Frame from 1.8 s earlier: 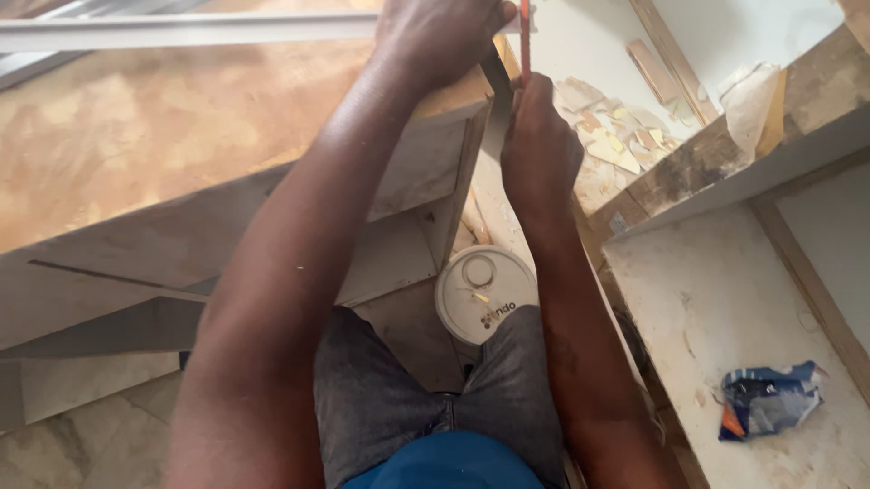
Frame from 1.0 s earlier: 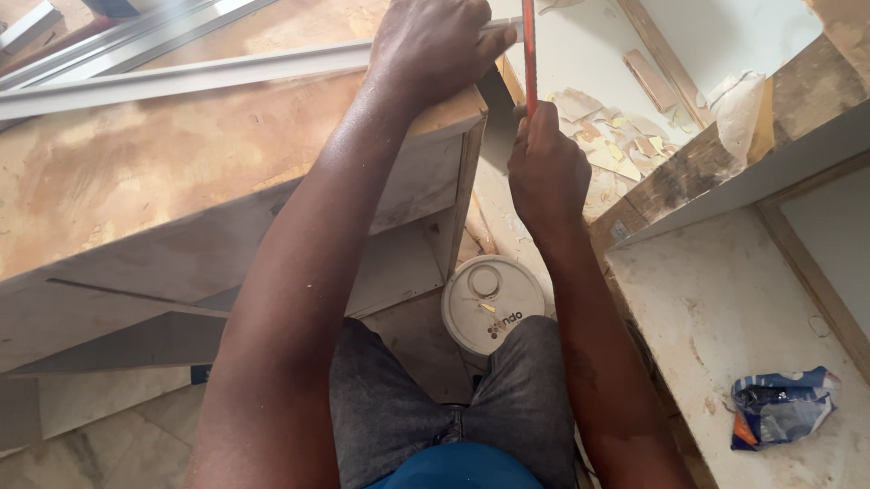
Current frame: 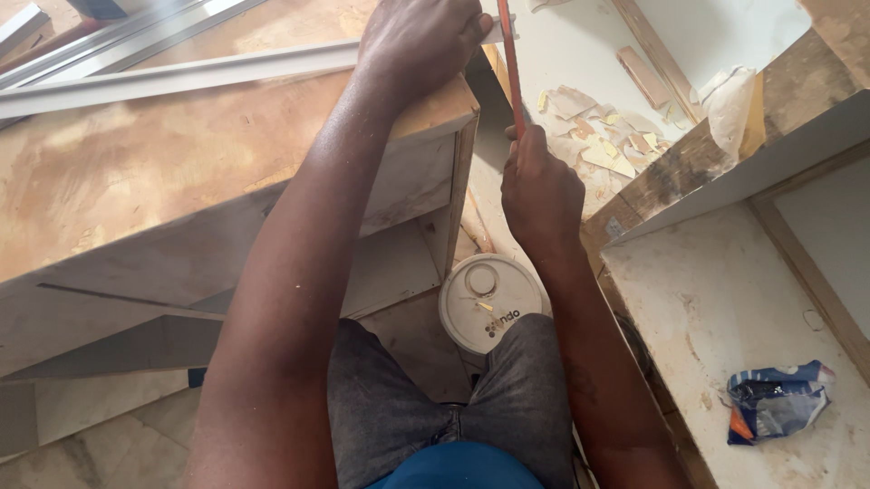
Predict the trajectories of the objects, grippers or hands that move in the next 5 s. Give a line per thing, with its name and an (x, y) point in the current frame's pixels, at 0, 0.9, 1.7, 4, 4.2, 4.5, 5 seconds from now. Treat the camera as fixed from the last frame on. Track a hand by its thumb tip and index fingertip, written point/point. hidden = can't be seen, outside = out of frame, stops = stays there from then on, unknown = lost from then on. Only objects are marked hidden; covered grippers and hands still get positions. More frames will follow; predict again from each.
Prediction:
long silver aluminium profile: (227, 71) (224, 70) (193, 69) hidden (242, 98) (246, 92) (218, 75)
orange hacksaw: (515, 82) (510, 59) (514, 46) (528, 43) (519, 42) (513, 46) (512, 38)
left hand: (490, 25)/(469, 29) (484, 26)/(473, 27) (493, 36)/(490, 30) unknown
right hand: (512, 147)/(519, 139) (508, 116)/(512, 111) (514, 105)/(512, 86) (523, 74)/(519, 73) (519, 81)/(515, 76) (516, 89)/(510, 79) (513, 85)/(512, 80)

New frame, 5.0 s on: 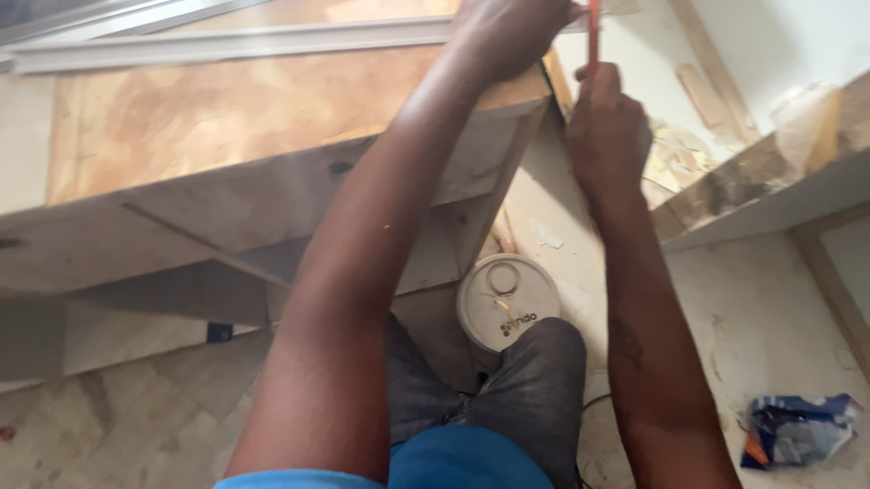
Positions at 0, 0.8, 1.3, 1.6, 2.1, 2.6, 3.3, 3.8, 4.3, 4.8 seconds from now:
long silver aluminium profile: (306, 39) (304, 57) (310, 31) (325, 31) (323, 32) (327, 24) (325, 3) (326, 12) (322, 22) (317, 6)
orange hacksaw: (594, 37) (592, 95) (594, 57) (631, 42) (602, 75) (603, 79) (605, 47) (614, 39) (599, 76) (602, 47)
left hand: (576, 20)/(568, 13) (573, 15)/(557, 12) (579, 11)/(560, 8) (589, 12)/(565, 19) (588, 14)/(571, 14) (594, 16)/(577, 15) (596, 9)/(567, 21) (592, 11)/(567, 14) (591, 14)/(574, 3) (590, 7)/(571, 1)
right hand: (587, 83)/(587, 79) (582, 157)/(583, 152) (582, 109)/(588, 103) (608, 93)/(615, 73) (586, 139)/(591, 127) (584, 142)/(589, 131) (583, 112)/(592, 96) (587, 131)/(632, 57) (586, 168)/(611, 99) (585, 140)/(612, 71)

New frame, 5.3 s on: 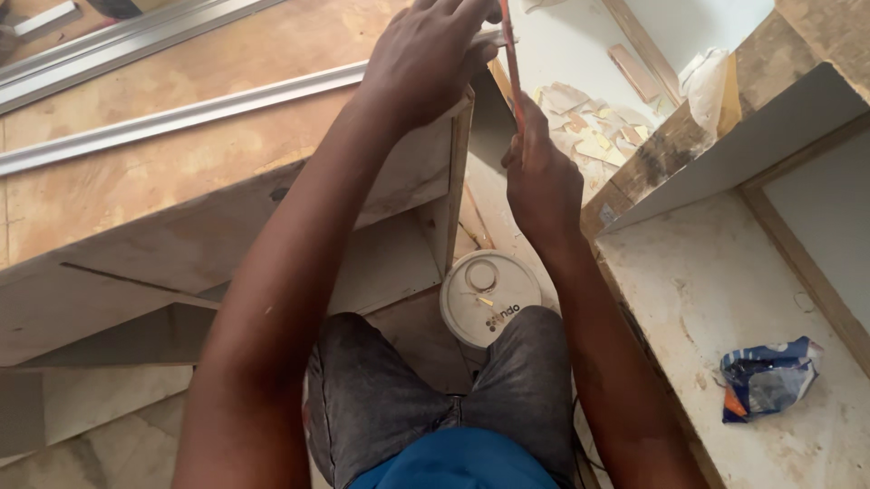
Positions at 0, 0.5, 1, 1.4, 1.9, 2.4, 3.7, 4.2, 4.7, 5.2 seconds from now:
long silver aluminium profile: (224, 105) (253, 119) (261, 122) (258, 138) (260, 141) (254, 124) (260, 157) (259, 156) (252, 160) (256, 151)
orange hacksaw: (514, 73) (527, 102) (525, 114) (515, 117) (513, 120) (515, 119) (515, 132) stops
left hand: (492, 43)/(481, 21) (487, 85)/(486, 64) (502, 76)/(478, 67) (491, 81)/(471, 70) (482, 88)/(455, 80) (482, 85)/(461, 70) (459, 94)/(458, 87) (463, 98)/(460, 96) (463, 89)/(462, 83) (469, 86)/(459, 88)
right hand: (513, 144)/(526, 94) (528, 170)/(540, 127) (521, 186)/(540, 152) (517, 190)/(533, 156) (514, 193)/(528, 162) (514, 194)/(526, 165) (516, 195)/(524, 165) (510, 187)/(518, 171) stops

